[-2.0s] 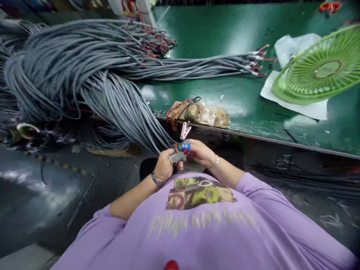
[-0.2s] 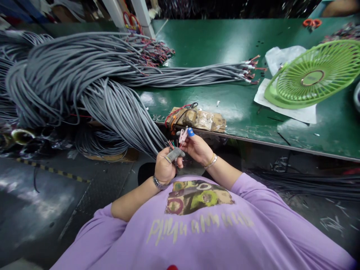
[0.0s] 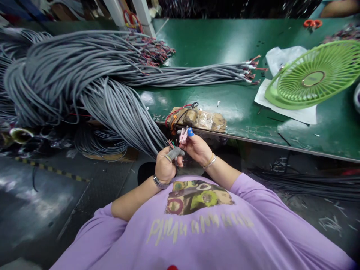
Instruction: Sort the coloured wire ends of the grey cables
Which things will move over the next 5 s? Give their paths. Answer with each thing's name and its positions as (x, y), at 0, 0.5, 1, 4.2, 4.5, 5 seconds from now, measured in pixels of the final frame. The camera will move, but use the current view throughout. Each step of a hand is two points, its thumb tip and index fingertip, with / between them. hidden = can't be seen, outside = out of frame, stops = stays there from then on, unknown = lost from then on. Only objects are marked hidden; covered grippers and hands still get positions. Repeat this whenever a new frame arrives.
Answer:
bunch of grey cables with coloured wire ends: (174, 148) (173, 151) (173, 149) (169, 157) (168, 158) hidden
left hand: (179, 148)/(179, 154) (176, 153)/(178, 158) (179, 152)/(177, 156) (170, 161)/(163, 164) (168, 161)/(163, 164) (161, 166)/(165, 166)
right hand: (188, 126)/(183, 135) (191, 125)/(180, 136) (188, 126)/(180, 136) (279, 153)/(261, 150) (276, 150)/(258, 143) (270, 117)/(260, 113)

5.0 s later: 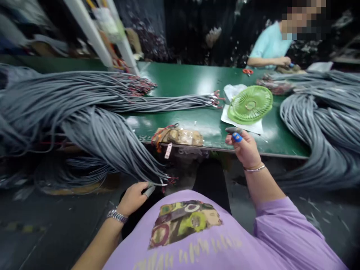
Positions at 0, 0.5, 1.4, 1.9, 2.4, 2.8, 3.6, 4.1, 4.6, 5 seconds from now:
bunch of grey cables with coloured wire ends: hidden hidden hidden (153, 105) (126, 38) outside (141, 163) (147, 174) (158, 196) (165, 191)
left hand: (150, 190)/(154, 189) (137, 137)/(138, 136) (142, 111)/(143, 102) (154, 113)/(154, 110) (146, 44)/(136, 53) outside/(147, 22) (153, 169)/(164, 174) (159, 177)/(161, 185) (157, 194)/(164, 189) (162, 188)/(166, 185)
right hand: (235, 134)/(229, 132) (205, 111)/(203, 108) (203, 115)/(200, 114) (202, 116)/(200, 116) (202, 117)/(200, 117) (201, 119)/(200, 118) (203, 119)/(201, 118) (182, 164)/(177, 156) (164, 201)/(159, 198) (164, 201)/(162, 196)

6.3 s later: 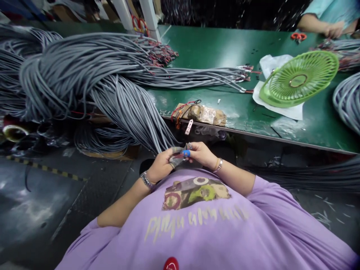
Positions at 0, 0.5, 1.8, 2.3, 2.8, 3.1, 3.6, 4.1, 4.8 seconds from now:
bunch of grey cables with coloured wire ends: (177, 157) (176, 155) (174, 151) (172, 146) (175, 150) (173, 150) (176, 153) (172, 150) (173, 150)
left hand: (182, 159)/(183, 152) (185, 158)/(183, 159) (184, 151)/(180, 157) (181, 145)/(180, 149) (184, 151)/(181, 157) (182, 151)/(182, 158) (185, 154)/(183, 158) (179, 147)/(178, 152) (181, 148)/(178, 154)
right hand: (182, 153)/(186, 155) (180, 148)/(183, 149) (180, 147)/(184, 147) (184, 154)/(187, 153) (180, 147)/(183, 145) (182, 146)/(184, 146) (181, 145)/(184, 146) (190, 139)/(192, 143) (197, 127)/(194, 134)

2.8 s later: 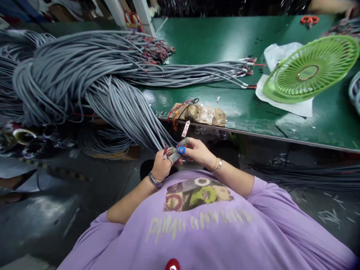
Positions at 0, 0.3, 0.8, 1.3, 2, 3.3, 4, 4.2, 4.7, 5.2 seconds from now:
bunch of grey cables with coloured wire ends: (172, 153) (170, 154) (173, 157) (169, 154) (170, 153) (173, 144) (173, 150) (173, 150) (176, 146) (173, 149)
left hand: (182, 154)/(179, 160) (180, 154)/(180, 161) (183, 157)/(181, 161) (176, 150)/(176, 156) (178, 151)/(176, 157) (182, 144)/(179, 149) (184, 149)/(180, 155) (184, 148)/(182, 155) (186, 142)/(184, 149) (182, 147)/(181, 155)
right hand: (177, 151)/(181, 148) (179, 150)/(182, 149) (178, 148)/(182, 149) (187, 142)/(190, 145) (195, 128)/(192, 135) (190, 117)/(181, 129) (194, 120)/(183, 132) (187, 125)/(183, 132) (190, 118)/(182, 129) (192, 120)/(182, 130)

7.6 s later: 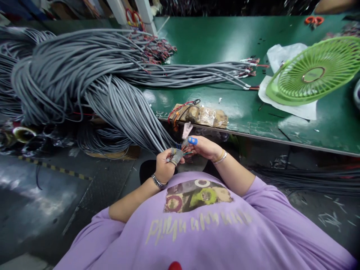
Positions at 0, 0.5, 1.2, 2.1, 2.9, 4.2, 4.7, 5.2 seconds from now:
bunch of grey cables with coloured wire ends: (175, 154) (181, 159) (176, 156) (172, 153) (173, 147) stops
left hand: (182, 153)/(182, 158) (187, 161)/(184, 163) (184, 161)/(181, 163) (180, 152)/(179, 157) (182, 147)/(179, 153) (185, 144)/(183, 152) (183, 148)/(181, 155) (183, 144)/(181, 150)
right hand: (188, 138)/(185, 147) (180, 153)/(186, 152) (178, 153)/(182, 153) (180, 146)/(181, 148) (192, 124)/(187, 134) (193, 123)/(183, 133) (196, 120)/(183, 129) (192, 121)/(184, 131)

